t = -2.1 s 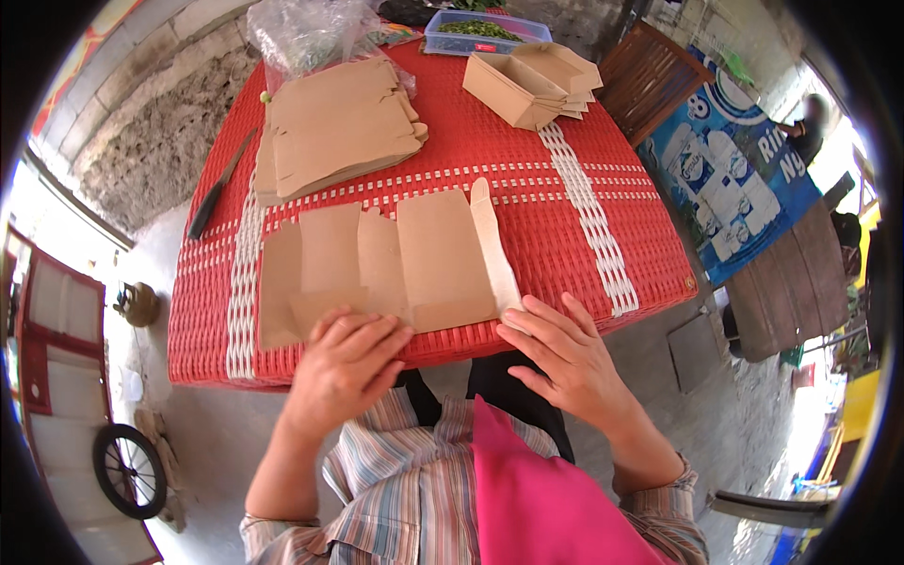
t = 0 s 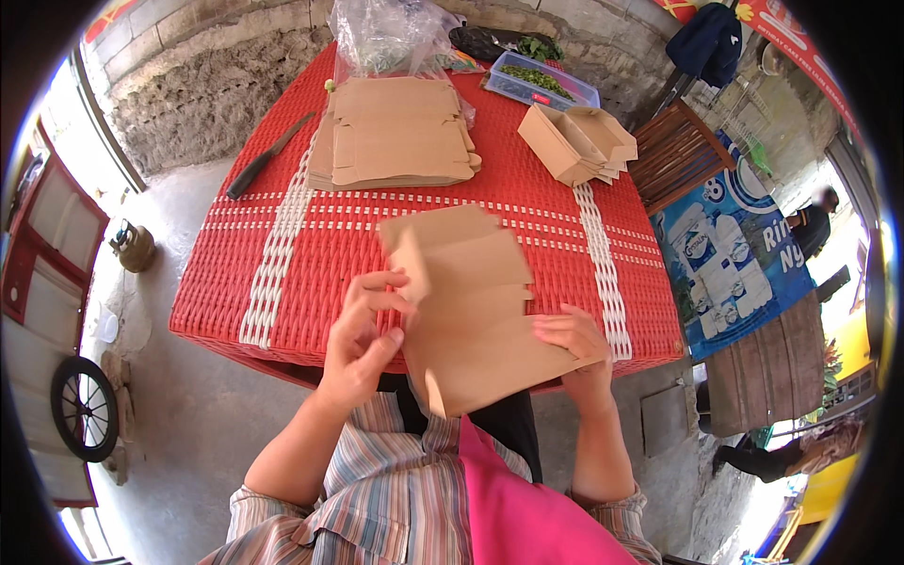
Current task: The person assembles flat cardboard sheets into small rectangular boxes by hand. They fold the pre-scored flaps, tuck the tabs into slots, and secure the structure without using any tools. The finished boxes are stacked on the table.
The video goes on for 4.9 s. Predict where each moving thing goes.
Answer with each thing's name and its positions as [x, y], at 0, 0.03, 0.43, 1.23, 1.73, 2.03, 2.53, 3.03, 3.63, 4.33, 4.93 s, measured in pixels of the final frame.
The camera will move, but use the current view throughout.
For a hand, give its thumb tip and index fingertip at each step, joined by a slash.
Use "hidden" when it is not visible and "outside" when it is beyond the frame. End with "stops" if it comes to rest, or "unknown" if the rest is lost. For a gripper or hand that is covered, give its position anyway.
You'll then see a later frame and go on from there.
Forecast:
brown cardboard box blank: [473, 311] [482, 299] [548, 270] [507, 285] [504, 281] [503, 286] [503, 285] [457, 287] [455, 273] [455, 279] [445, 284]
left hand: [395, 337]/[410, 315] [392, 335]/[405, 309] [413, 346]/[430, 301] [405, 338]/[403, 331] [416, 353]/[425, 325] [428, 390]/[428, 339] [419, 387]/[426, 335] [349, 360]/[356, 320] [442, 350]/[442, 330] [440, 350]/[457, 321] [441, 386]/[450, 334]
right hand: [541, 347]/[539, 335] [552, 344]/[549, 333] [555, 345]/[547, 323] [468, 348]/[458, 335] [462, 328]/[459, 309] [457, 378]/[447, 339] [479, 358]/[477, 338] [495, 383]/[496, 337] [493, 317]/[485, 302] [476, 370]/[476, 338] [476, 371]/[479, 345]

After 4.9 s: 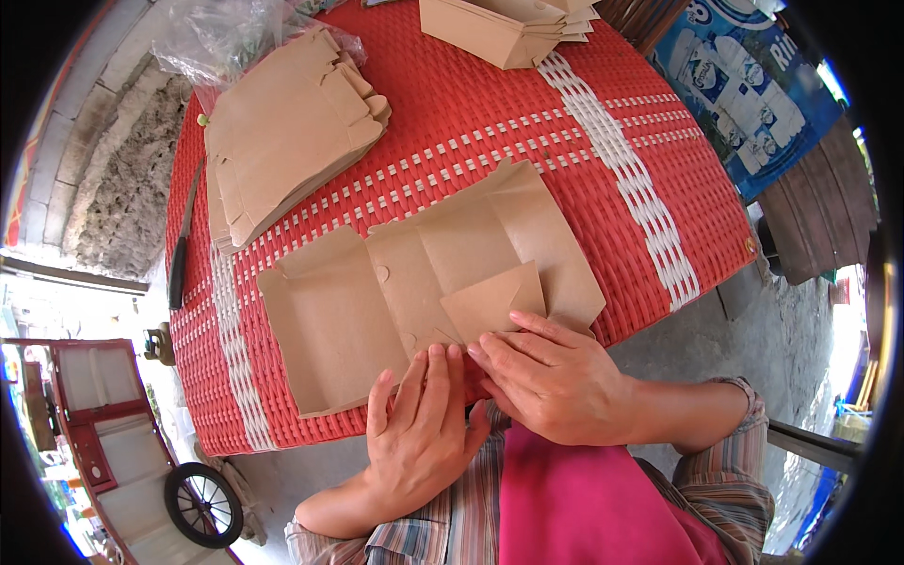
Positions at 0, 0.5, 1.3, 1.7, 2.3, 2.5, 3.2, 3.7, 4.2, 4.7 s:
brown cardboard box blank: [417, 290] [419, 286] [413, 284] [413, 285] [415, 285] [413, 286] [382, 281] [428, 308] [432, 334] [424, 343]
left hand: [466, 408]/[448, 352] [459, 403]/[443, 351] [455, 378]/[449, 341] [452, 379]/[460, 323] [457, 379]/[457, 327] [454, 377]/[457, 325] [424, 317]/[407, 294] [448, 357]/[451, 359] [430, 395]/[432, 388] [438, 415]/[436, 414]
right hand: [496, 390]/[489, 355] [539, 354]/[529, 324] [583, 337]/[567, 314] [557, 277]/[546, 252] [576, 326]/[570, 302] [585, 313]/[581, 297] [573, 291]/[575, 275] [481, 405]/[471, 383] [485, 418]/[502, 403] [491, 405]/[518, 410]

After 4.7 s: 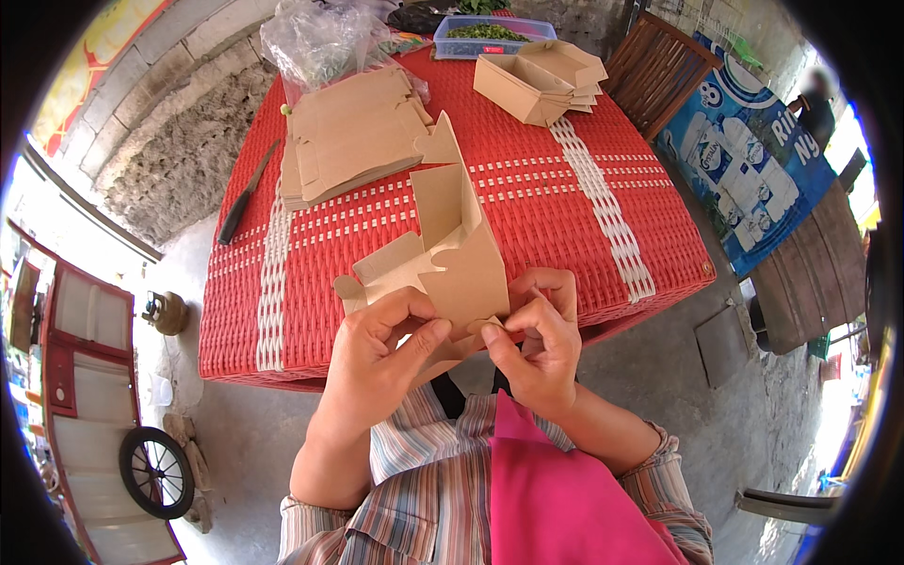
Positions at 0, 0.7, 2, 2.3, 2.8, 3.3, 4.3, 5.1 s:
left hand: [444, 323]/[442, 325] [428, 327]/[428, 325] [479, 342]/[478, 330] [480, 335]/[479, 328] [484, 335]/[478, 324] [468, 319]/[463, 306] [465, 324]/[461, 320] [460, 322]/[465, 294]
right hand: [483, 329]/[503, 335] [468, 332]/[484, 333] [496, 323]/[497, 296] [517, 301]/[513, 288] [512, 304]/[557, 292] [514, 295]/[511, 286] [498, 312]/[495, 297] [494, 302]/[496, 283]

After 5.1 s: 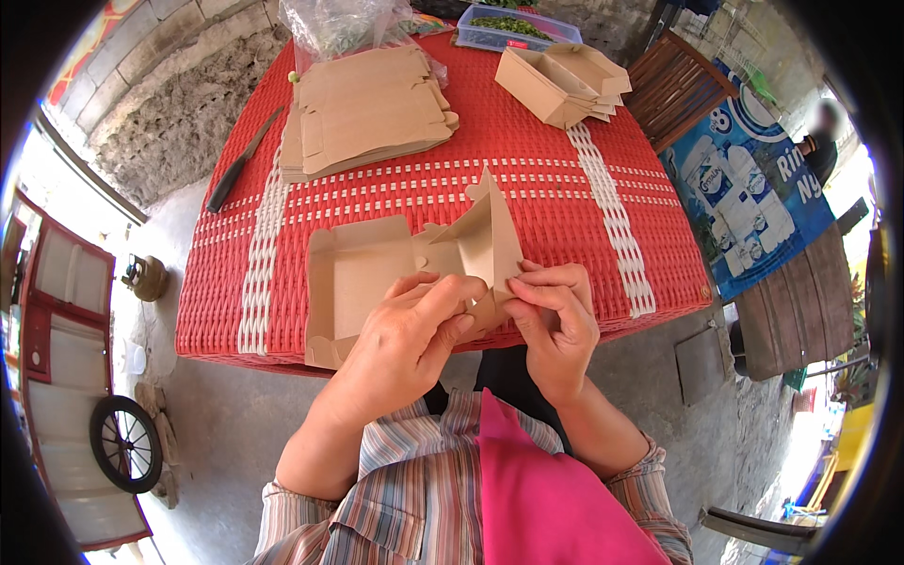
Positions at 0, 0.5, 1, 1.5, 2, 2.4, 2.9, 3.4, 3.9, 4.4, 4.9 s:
brown cardboard box blank: [441, 263] [464, 221] [428, 260] [400, 288] [397, 280] [409, 261] [409, 271] [413, 261] [405, 272] [433, 263] [425, 255]
left hand: [466, 321]/[474, 293] [476, 339]/[499, 325] [459, 289]/[460, 253] [424, 300]/[413, 262] [443, 309]/[438, 284] [459, 300]/[466, 293] [461, 300]/[467, 292] [460, 301]/[469, 295] [454, 310]/[459, 285] [510, 346]/[510, 293] [498, 352]/[481, 281]
right hand: [501, 303]/[508, 284] [534, 283]/[600, 207] [495, 333]/[518, 301] [480, 357]/[492, 306] [489, 366]/[504, 334] [489, 351]/[500, 338] [475, 355]/[496, 353] [492, 333]/[516, 345] [499, 329]/[513, 323] [536, 293]/[571, 280] [513, 302]/[542, 264]

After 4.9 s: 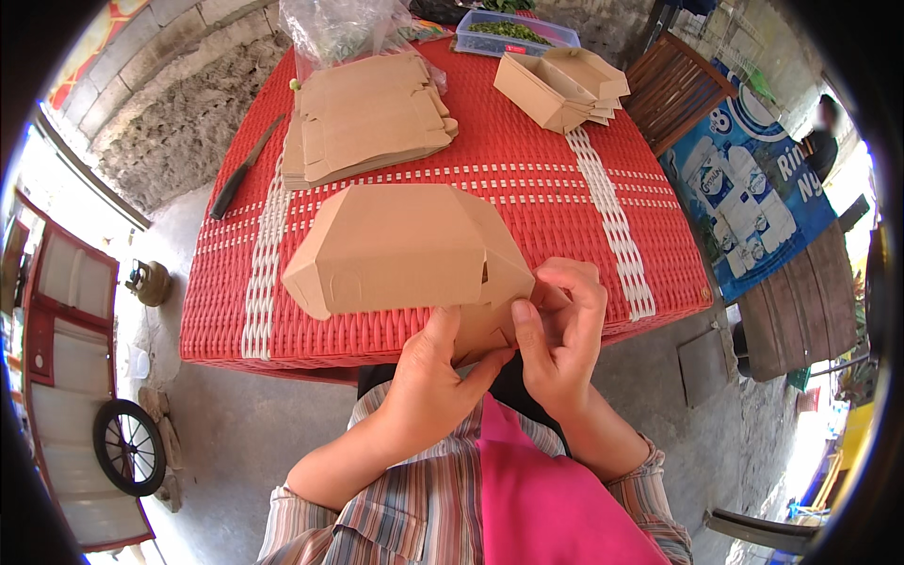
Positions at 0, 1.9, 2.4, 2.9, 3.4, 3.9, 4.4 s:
brown cardboard box blank: [424, 261] [475, 267] [470, 272] [422, 258] [453, 227] [471, 218] [452, 226]
left hand: [497, 356]/[480, 286] [482, 328]/[489, 307] [478, 320]/[484, 287] [484, 331]/[499, 290] [480, 307]/[489, 288] [471, 313]/[469, 271] [461, 270]/[453, 260]
right hand: [510, 306]/[538, 268] [533, 318]/[544, 309] [545, 327]/[536, 283] [522, 307]/[521, 239] [522, 276]/[512, 234] [492, 286]/[522, 223] [491, 285]/[513, 266]

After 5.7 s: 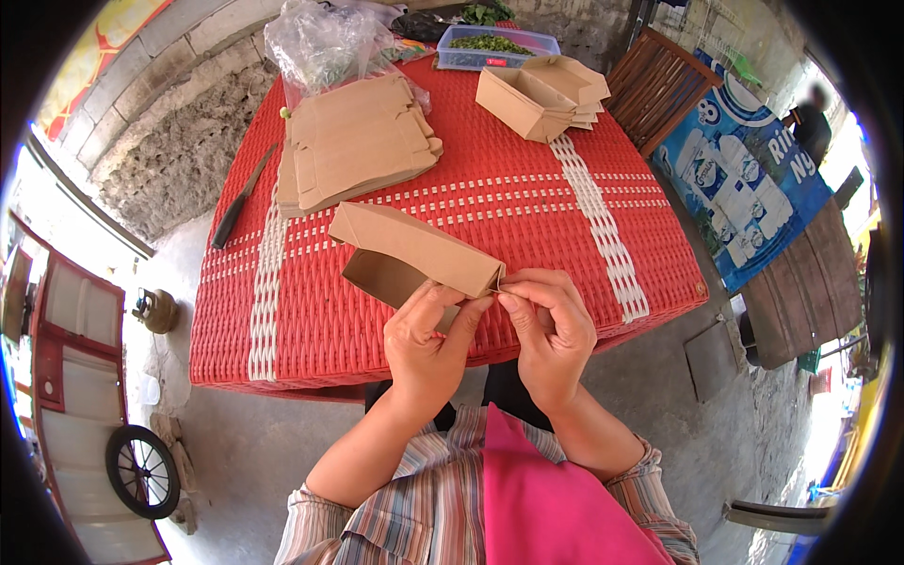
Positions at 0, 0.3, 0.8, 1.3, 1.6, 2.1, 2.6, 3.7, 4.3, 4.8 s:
brown cardboard box blank: [421, 264] [418, 267] [409, 297] [413, 300] [412, 296] [477, 293] [474, 285] [504, 275] stops
left hand: [481, 302]/[475, 294] [470, 302]/[469, 292] [481, 315]/[481, 297] [469, 304]/[473, 296] [485, 312]/[485, 285] [403, 321]/[360, 287] [404, 284]/[373, 229] [432, 302]/[423, 281] [439, 308]/[434, 294] [442, 308]/[432, 295]
right hand: [499, 296]/[504, 286] [496, 295]/[498, 284] [500, 311]/[506, 292] [498, 301]/[510, 289] [503, 285]/[521, 273] [554, 240]/[572, 245] [564, 229]/[579, 203] [465, 303]/[469, 290] [469, 306]/[467, 290] [468, 306]/[473, 300]

